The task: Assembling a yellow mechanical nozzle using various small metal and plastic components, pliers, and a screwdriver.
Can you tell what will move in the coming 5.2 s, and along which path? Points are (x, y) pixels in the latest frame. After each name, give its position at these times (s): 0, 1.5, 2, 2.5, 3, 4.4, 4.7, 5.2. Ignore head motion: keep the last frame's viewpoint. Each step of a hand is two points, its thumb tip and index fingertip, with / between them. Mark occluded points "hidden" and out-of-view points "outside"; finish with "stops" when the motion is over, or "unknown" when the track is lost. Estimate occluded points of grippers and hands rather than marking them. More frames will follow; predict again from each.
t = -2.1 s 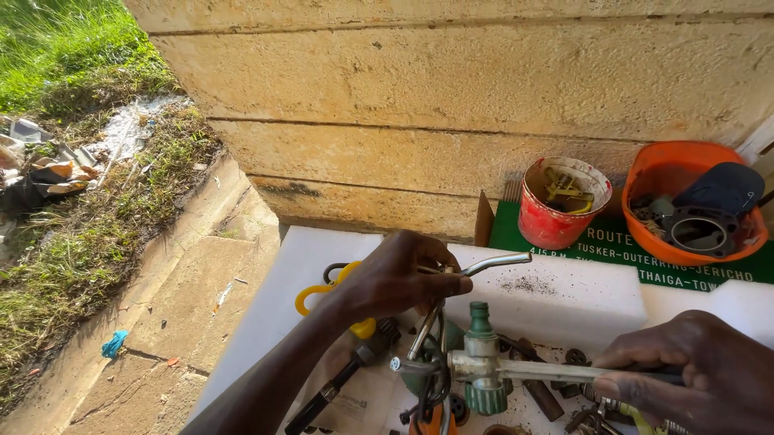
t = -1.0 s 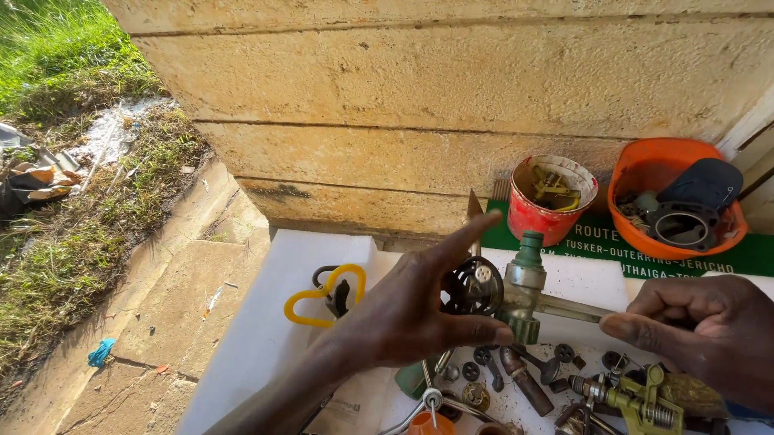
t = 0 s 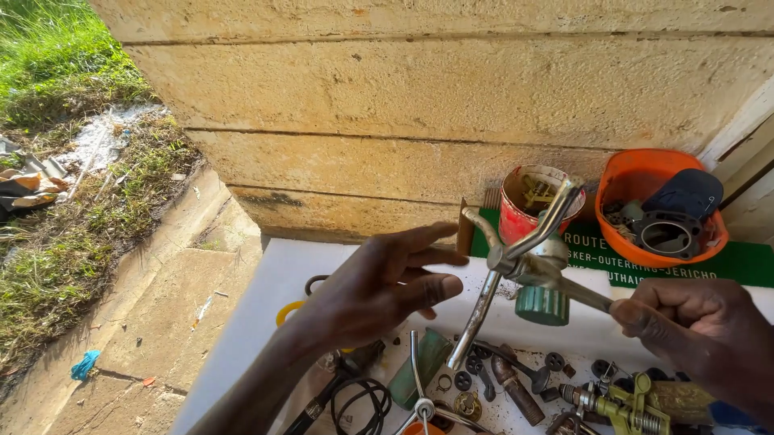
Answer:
three-arm spike sprinkler with green fittings: (538, 271) (483, 279) (515, 329) (522, 338) (510, 321) (493, 281) (499, 291) (507, 288)
left hand: (460, 290)/(460, 229) (486, 320)/(509, 329) (497, 366)/(493, 375) (492, 369)/(506, 384) (509, 358)/(523, 365) (509, 326)/(513, 325) (512, 333)/(498, 342) (510, 332)/(507, 348)
right hand: (617, 308)/(639, 345) (576, 297)/(554, 304) (685, 264)/(626, 229) (584, 318)/(598, 266) (601, 304)/(598, 223) (615, 292)/(667, 202) (582, 311)/(584, 273) (516, 349)/(501, 363)

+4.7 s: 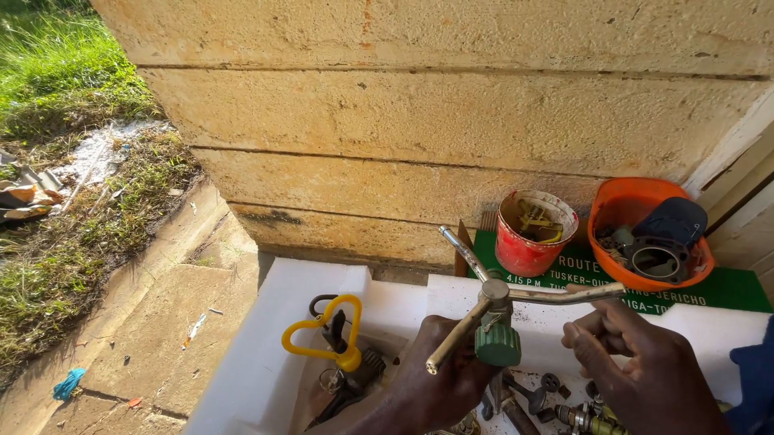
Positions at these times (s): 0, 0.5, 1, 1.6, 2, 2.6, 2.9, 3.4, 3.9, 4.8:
three-arm spike sprinkler with green fittings: (495, 312) (502, 310) (545, 309) (549, 286) (525, 314) (512, 339) (517, 344) (520, 361) (508, 346) (518, 336)
left hand: (507, 353)/(494, 362) (505, 352)/(503, 367) (440, 268)/(427, 220) (478, 297)/(481, 259) (486, 329)/(497, 315) (513, 356)/(516, 344) (515, 362)/(525, 332) (520, 381)/(525, 366) (508, 367)/(515, 352) (519, 353)/(527, 336)
right hand: (572, 332)/(574, 296) (511, 370)/(497, 383) (510, 376)/(507, 375) (514, 392)/(498, 419) (522, 430)/(494, 418) (538, 368)/(527, 324) (544, 343)/(510, 343) (550, 349)/(531, 356) (556, 340)/(536, 321) (551, 336)/(523, 323)

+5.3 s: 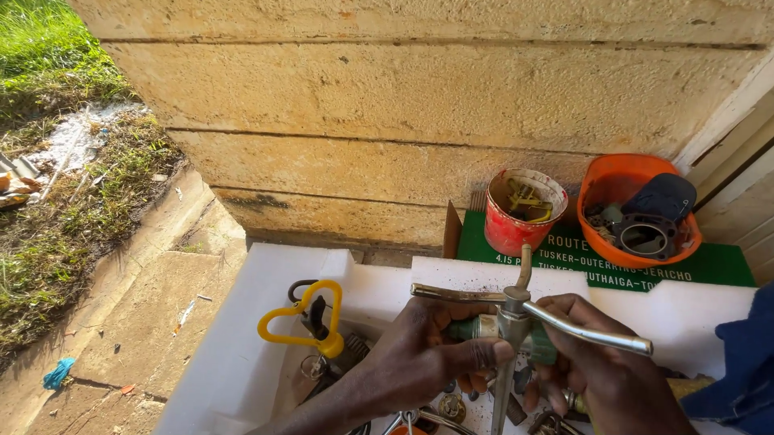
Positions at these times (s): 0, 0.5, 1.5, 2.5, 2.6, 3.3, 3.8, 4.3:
three-arm spike sprinkler with green fittings: (513, 327) (514, 325) (514, 325) (524, 326) (510, 314) (508, 317) (515, 322) (451, 266)
left hand: (511, 342)/(519, 315) (513, 341)/(517, 334) (513, 339)/(522, 336) (521, 340)/(535, 336) (508, 331)/(518, 333) (511, 337)/(520, 337) (517, 337)/(532, 331) (451, 272)/(451, 289)
right hand: (544, 319)/(517, 315) (547, 314)/(518, 318) (551, 317)/(519, 313) (553, 313)/(529, 315) (545, 326)/(530, 303) (533, 342)/(524, 307) (546, 327)/(530, 314) (552, 434)/(532, 415)

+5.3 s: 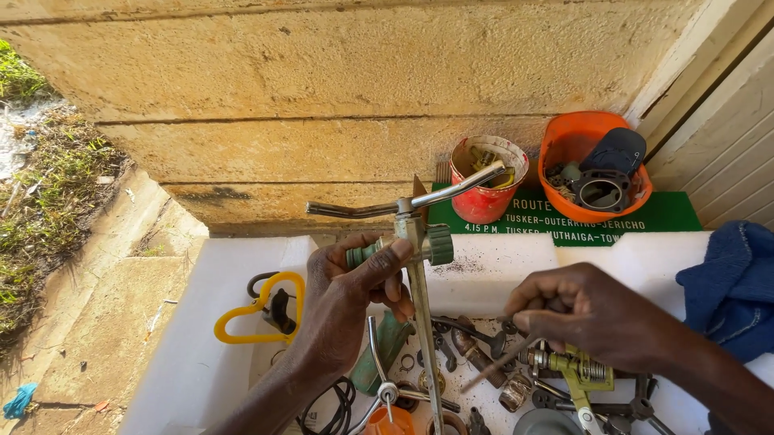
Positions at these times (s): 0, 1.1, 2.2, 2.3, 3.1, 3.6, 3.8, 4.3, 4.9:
three-arm spike sprinkler with green fittings: (410, 242) (397, 233) (378, 226) (380, 225) (382, 233) (368, 234) (363, 239) (382, 276) (399, 318)
dark-handled pliers: (478, 335) (460, 356) (501, 328) (506, 353) (481, 370) (480, 387) (479, 393) (515, 342) (494, 389)
rusty elbow pipe: (478, 356) (458, 383) (468, 392) stops
left hand: (408, 242)/(404, 273) (396, 236)/(391, 263) (379, 225)/(375, 252) (381, 226)/(378, 256) (386, 230)/(386, 255) (376, 223)/(361, 262) (373, 223)/(356, 265) (389, 277)/(391, 278) (393, 306)/(397, 311)
right hand: (518, 322)/(508, 323) (460, 390)/(462, 340) (503, 345)/(509, 355) (515, 370)/(517, 375) (482, 394)/(491, 391) (446, 429)/(459, 418) (476, 412)/(473, 397) (505, 360)/(522, 362) (501, 382)/(507, 382)

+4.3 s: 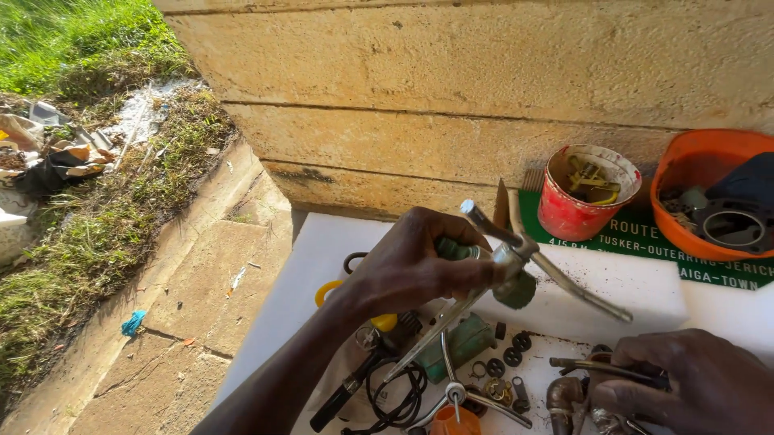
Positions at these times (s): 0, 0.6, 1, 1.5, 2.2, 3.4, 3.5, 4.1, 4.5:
three-arm spike sprinkler with green fittings: (502, 268) (508, 313) (525, 238) (562, 176) (590, 181) (597, 190) stops
dark-handled pliers: (611, 370) (579, 414) hidden hidden hidden hidden hidden hidden hidden
brown copper pipe coupling: hidden hidden hidden hidden hidden (595, 429) (594, 433) (596, 431) (534, 363)
left hand: (503, 272)/(499, 274) (501, 302)/(498, 308) (507, 230)/(522, 250) (537, 262)/(545, 243) (524, 273)/(521, 267) (496, 256)/(496, 271) (507, 269)/(506, 281) (506, 410)/(521, 387) (476, 384)/(481, 386)
right hand: (598, 385)/(617, 392) (590, 408)/(596, 410) (561, 378)/(532, 361) (635, 277)/(599, 278) (641, 184)/(650, 187) outside/(597, 395) outside/(584, 402) outside/(582, 422) (602, 431)/(580, 385)

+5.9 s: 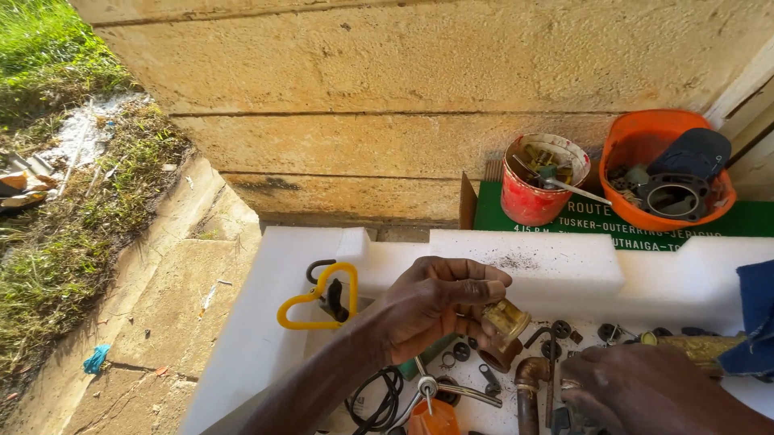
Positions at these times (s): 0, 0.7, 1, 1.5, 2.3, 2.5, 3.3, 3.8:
three-arm chrome sprinkler rotor: (427, 385) (431, 369) (496, 382) (525, 296) (511, 307) (513, 308) (527, 302) (538, 316)
brass threaded fitting: (504, 321) (488, 294) (454, 305) (436, 379) (436, 379) (436, 379) (436, 379) hidden
left hand: (497, 292)/(508, 289) (488, 287)/(490, 281) (469, 297)/(466, 296) (449, 220)/(482, 254) (522, 306)/(522, 311) (523, 312)/(522, 306) (518, 306)/(539, 293) (534, 323)/(536, 308)
right hand: (561, 409)/(566, 394) (472, 381)/(472, 386) (561, 374)/(541, 368) (581, 303)/(559, 311) (542, 326)/(534, 301) (544, 321)/(544, 325) (533, 332)/(532, 289) (553, 313)/(547, 322)

